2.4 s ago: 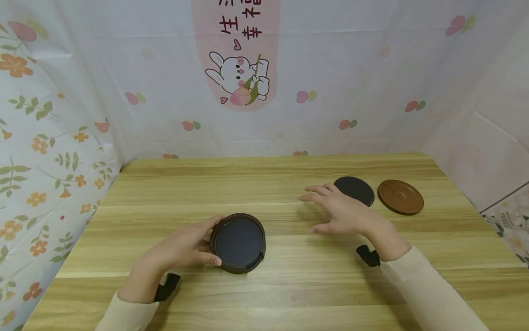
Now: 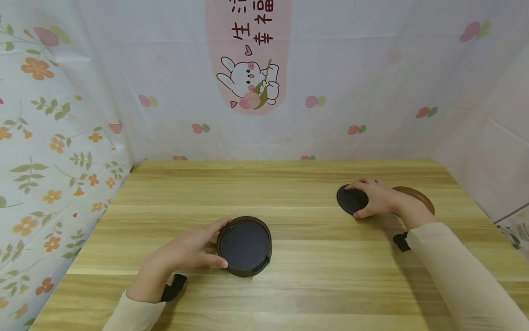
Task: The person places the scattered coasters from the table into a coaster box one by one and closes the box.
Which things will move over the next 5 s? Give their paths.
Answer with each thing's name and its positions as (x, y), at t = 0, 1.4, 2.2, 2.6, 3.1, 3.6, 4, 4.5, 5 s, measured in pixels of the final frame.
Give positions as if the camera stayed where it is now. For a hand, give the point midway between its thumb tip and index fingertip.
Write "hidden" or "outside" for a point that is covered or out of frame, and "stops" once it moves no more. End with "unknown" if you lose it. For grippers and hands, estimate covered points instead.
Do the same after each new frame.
black round coaster: (354, 200) (350, 209) (333, 215) (321, 215) (305, 214) (283, 222) (259, 231) (241, 242) (241, 243)
right hand: (352, 203) (349, 214) (332, 220) (320, 220) (303, 221) (281, 230) (257, 240) (240, 250) (239, 250)

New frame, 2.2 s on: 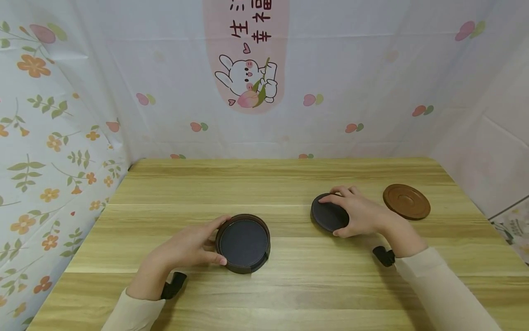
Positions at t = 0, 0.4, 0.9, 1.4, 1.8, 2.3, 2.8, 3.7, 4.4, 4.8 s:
black round coaster: (331, 212) (319, 212) (303, 212) (281, 220) (258, 229) (240, 240) stops
right hand: (330, 217) (318, 218) (301, 219) (279, 227) (256, 237) (239, 247) (238, 248) (280, 236) (357, 218) (384, 207)

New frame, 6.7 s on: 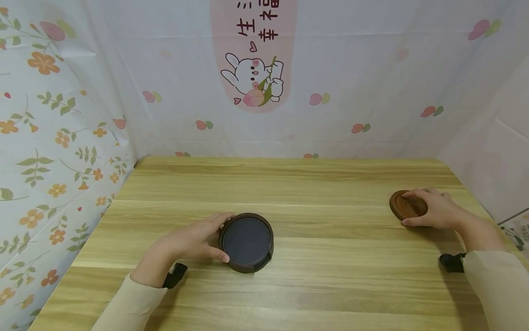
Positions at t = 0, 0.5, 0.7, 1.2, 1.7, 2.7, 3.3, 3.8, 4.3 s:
brown wooden round coaster: (409, 207) (406, 208) (400, 206) (383, 204) (364, 202) (322, 205) (294, 212) (267, 219) (246, 232)
right hand: (406, 210) (403, 211) (397, 210) (378, 208) (360, 208) (319, 214) (293, 222) (264, 231) (243, 243)

